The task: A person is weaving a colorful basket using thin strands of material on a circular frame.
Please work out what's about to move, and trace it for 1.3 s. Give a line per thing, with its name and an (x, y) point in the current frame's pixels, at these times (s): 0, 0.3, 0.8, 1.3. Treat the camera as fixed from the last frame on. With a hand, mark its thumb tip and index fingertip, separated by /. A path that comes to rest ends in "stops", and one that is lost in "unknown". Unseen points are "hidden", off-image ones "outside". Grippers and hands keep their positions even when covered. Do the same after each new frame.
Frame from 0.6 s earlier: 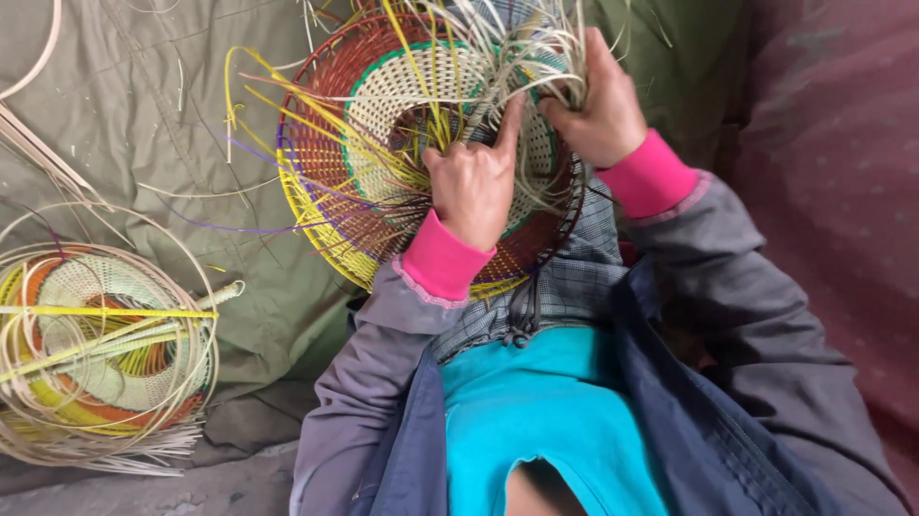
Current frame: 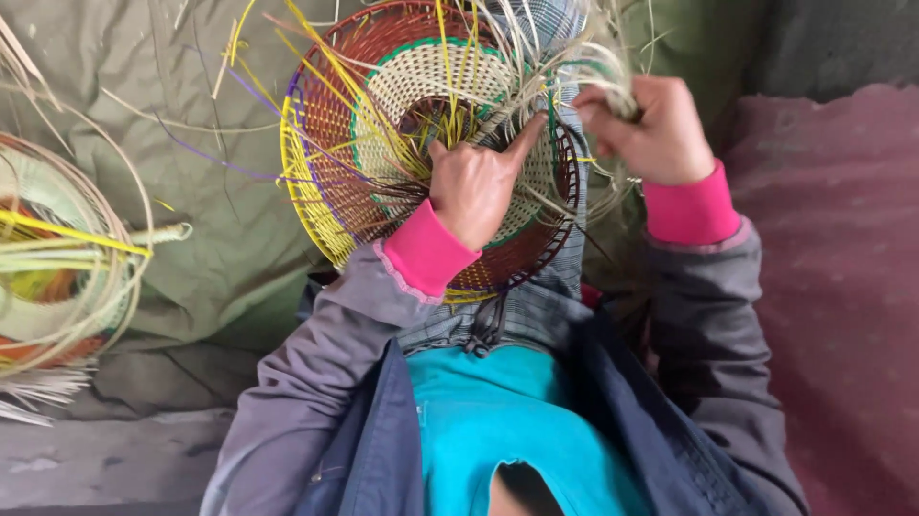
bunch of cream weaving strands: (586, 72) (560, 72) (560, 59) (548, 60)
right hand: (586, 116)/(582, 108) (557, 121)/(562, 106) (566, 93)/(560, 82) (552, 91)/(552, 90)

